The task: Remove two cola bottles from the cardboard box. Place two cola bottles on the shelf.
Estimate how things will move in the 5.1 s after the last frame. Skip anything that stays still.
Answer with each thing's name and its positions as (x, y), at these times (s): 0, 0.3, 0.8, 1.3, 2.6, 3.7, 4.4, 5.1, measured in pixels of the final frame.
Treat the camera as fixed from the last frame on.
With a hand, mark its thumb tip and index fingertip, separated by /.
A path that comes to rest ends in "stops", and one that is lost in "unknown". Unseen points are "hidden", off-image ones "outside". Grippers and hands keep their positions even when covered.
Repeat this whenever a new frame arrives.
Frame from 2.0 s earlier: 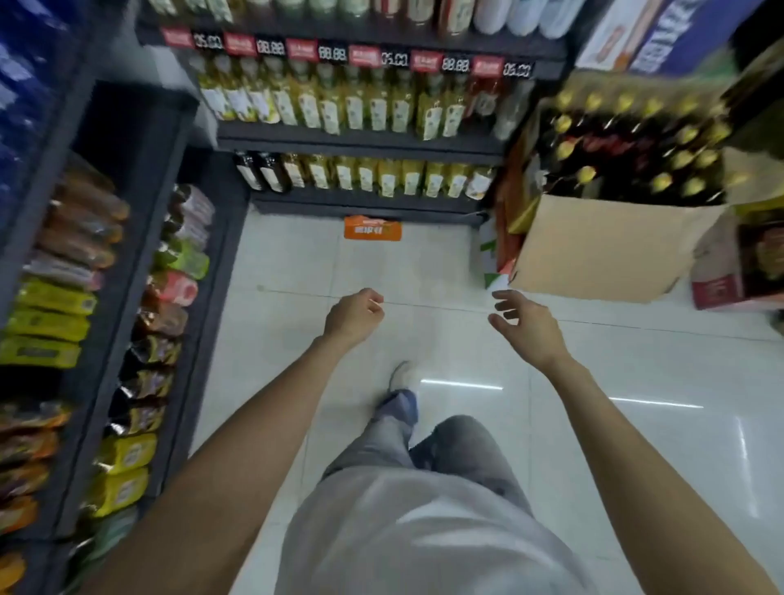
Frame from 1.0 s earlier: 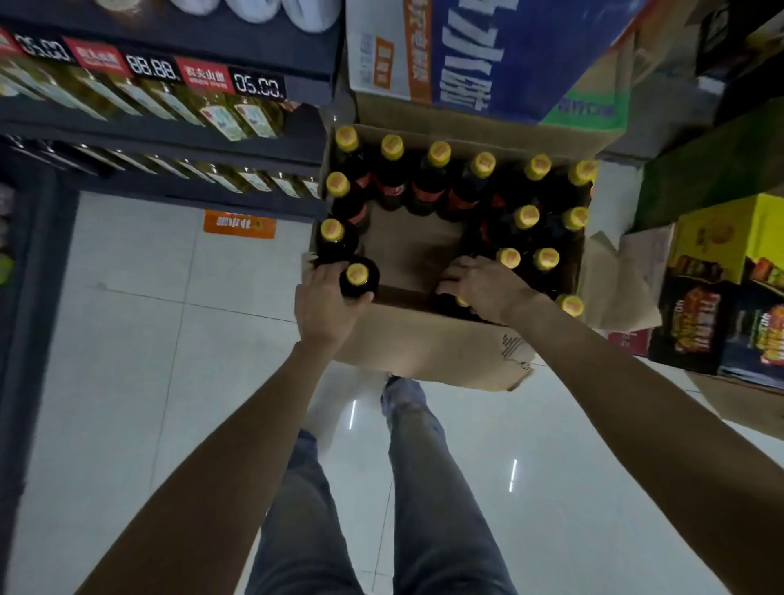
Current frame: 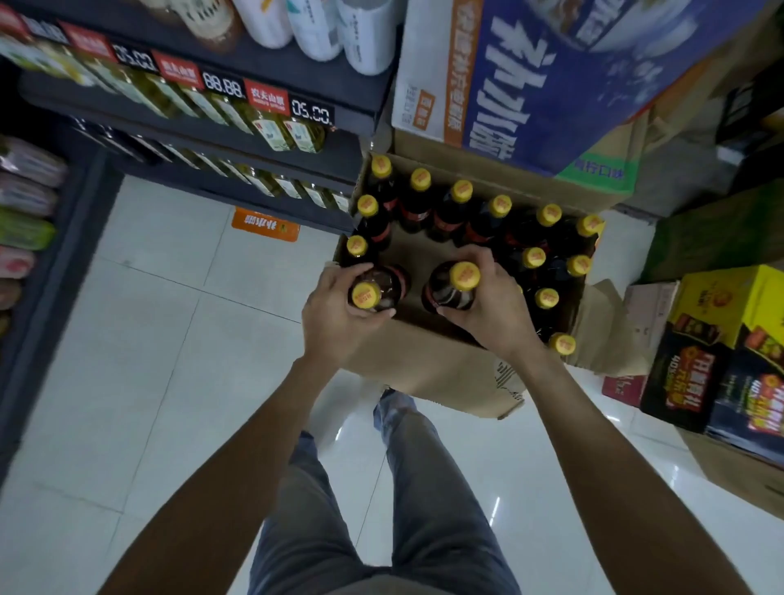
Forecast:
cola bottle with yellow cap: (377, 290) (243, 335) outside hidden hidden hidden hidden hidden
cola bottle with yellow cap: (450, 286) (381, 292) outside outside hidden hidden hidden hidden
left hand: (393, 311)/(367, 266) (279, 346)/(221, 291) outside unknown
right hand: (437, 309)/(457, 256) (358, 316)/(388, 247) outside outside unknown

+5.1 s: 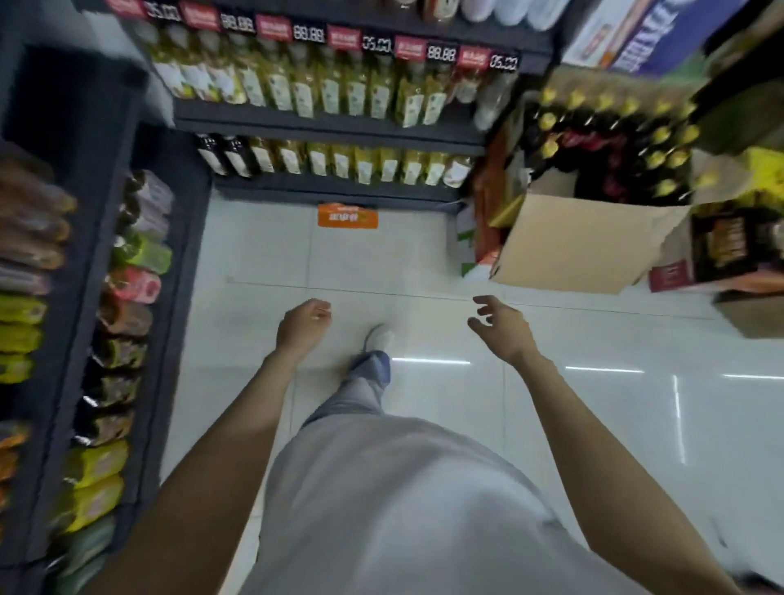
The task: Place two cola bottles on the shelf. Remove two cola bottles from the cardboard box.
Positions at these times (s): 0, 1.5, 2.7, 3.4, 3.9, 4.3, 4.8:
cola bottle with yellow cap: (544, 157) (570, 140) (480, 573) hidden hidden hidden hidden
cola bottle with yellow cap: (541, 130) (557, 135) (421, 335) hidden hidden hidden hidden
left hand: (326, 317)/(329, 311) (544, 188)/(523, 164) (364, 420)/(324, 440) unknown
right hand: (469, 319)/(475, 300) (546, 167)/(530, 142) (408, 363)/(374, 305) unknown

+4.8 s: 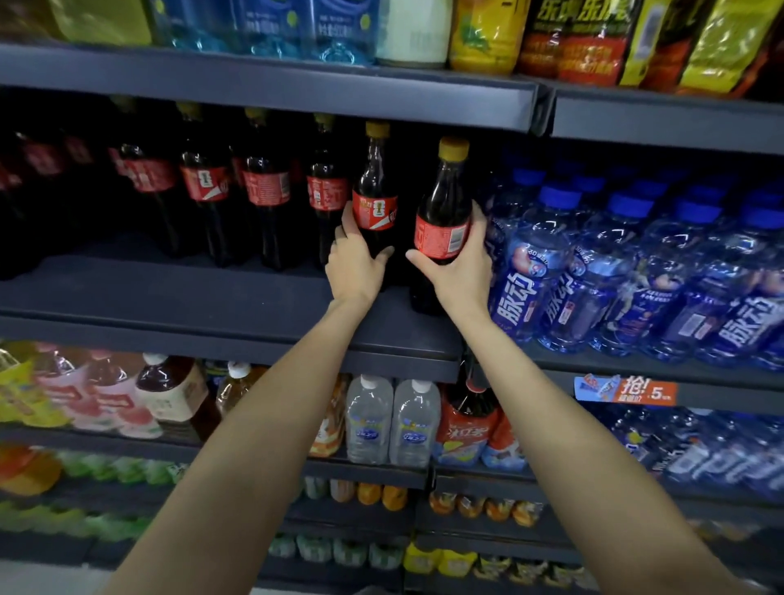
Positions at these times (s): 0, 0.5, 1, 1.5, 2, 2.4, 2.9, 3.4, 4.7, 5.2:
cola bottle with yellow cap: (441, 228) (430, 191) (423, 188) (417, 191) hidden hidden hidden hidden hidden hidden
left hand: (392, 248)/(345, 204) (385, 237)/(344, 196) (383, 255)/(354, 197) (383, 270)/(370, 239) (580, 555)/(593, 547) outside unknown
right hand: (407, 254)/(468, 201) (406, 205)/(454, 187) (413, 239)/(446, 187) (410, 258)/(422, 219) outside outside unknown

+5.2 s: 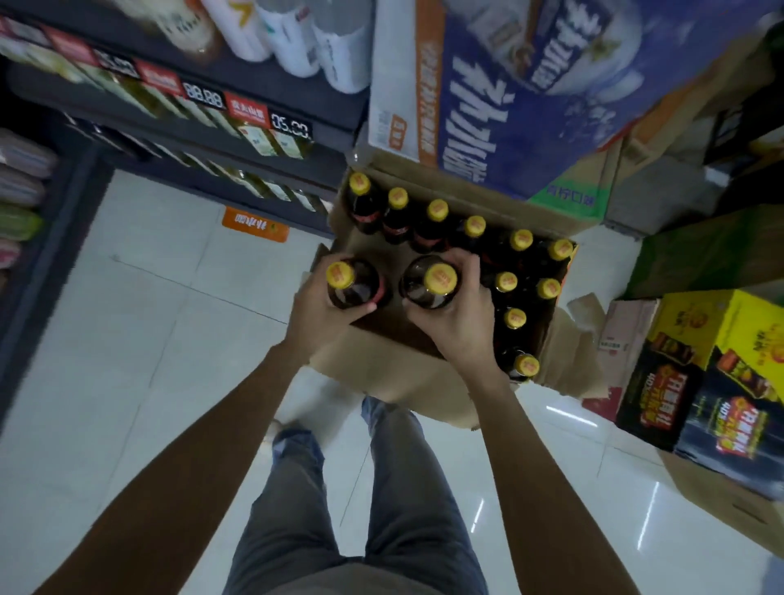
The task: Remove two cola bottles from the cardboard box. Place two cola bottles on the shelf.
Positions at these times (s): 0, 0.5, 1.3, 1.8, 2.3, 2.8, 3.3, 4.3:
cola bottle with yellow cap: (353, 283) outside hidden hidden hidden hidden hidden hidden
cola bottle with yellow cap: (429, 282) (35, 412) outside hidden hidden hidden hidden hidden
left hand: (375, 305)/(352, 260) outside unknown
right hand: (404, 300)/(444, 258) outside/(18, 335) outside unknown

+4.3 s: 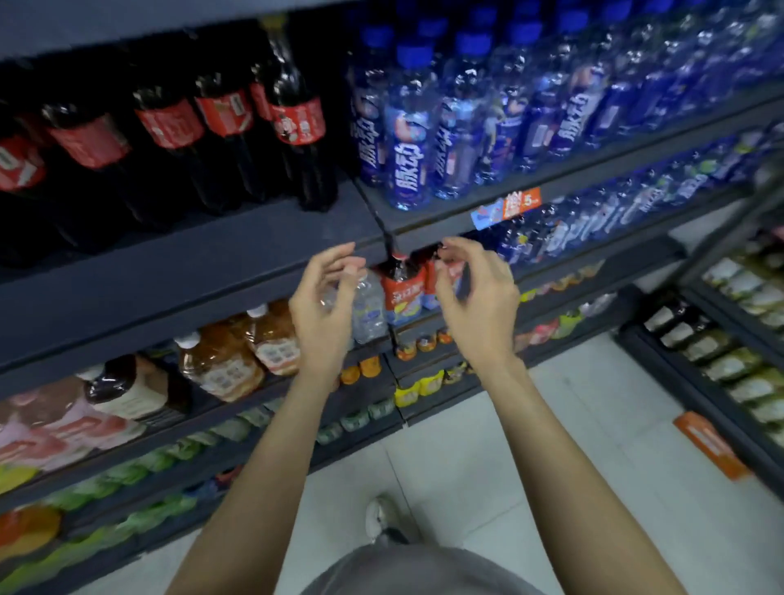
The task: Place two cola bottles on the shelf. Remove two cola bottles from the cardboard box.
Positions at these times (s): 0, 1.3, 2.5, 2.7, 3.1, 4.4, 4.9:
left hand: (352, 263)/(355, 249) outside outside outside outside outside outside
right hand: (444, 262)/(445, 243) outside outside outside outside outside outside

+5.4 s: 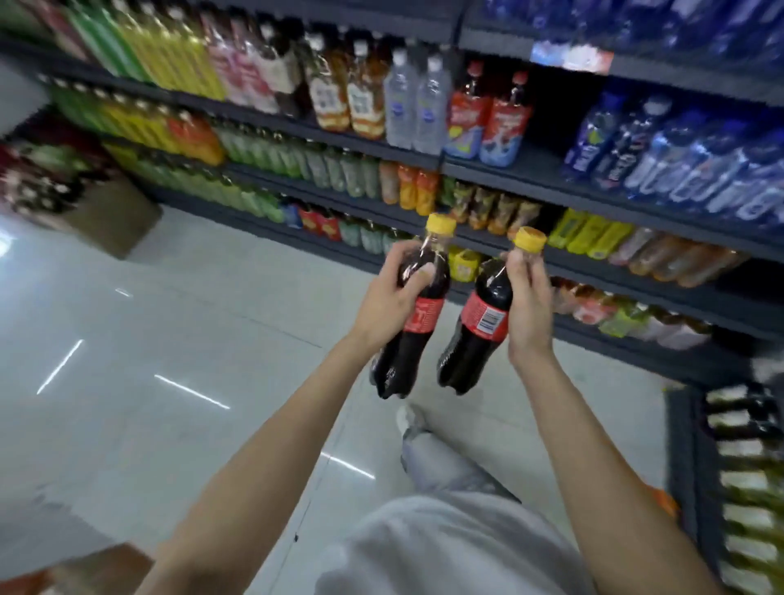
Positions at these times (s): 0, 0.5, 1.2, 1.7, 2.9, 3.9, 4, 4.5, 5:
cola bottle with yellow cap: (415, 309) (277, 6) outside outside hidden hidden hidden hidden hidden
cola bottle with yellow cap: (486, 314) outside outside outside hidden hidden hidden hidden hidden
left hand: (428, 267)/(427, 255) outside outside outside (465, 309)/(477, 309) outside outside outside outside
right hand: (509, 252)/(500, 260) outside outside outside (478, 356)/(496, 353) outside outside outside outside

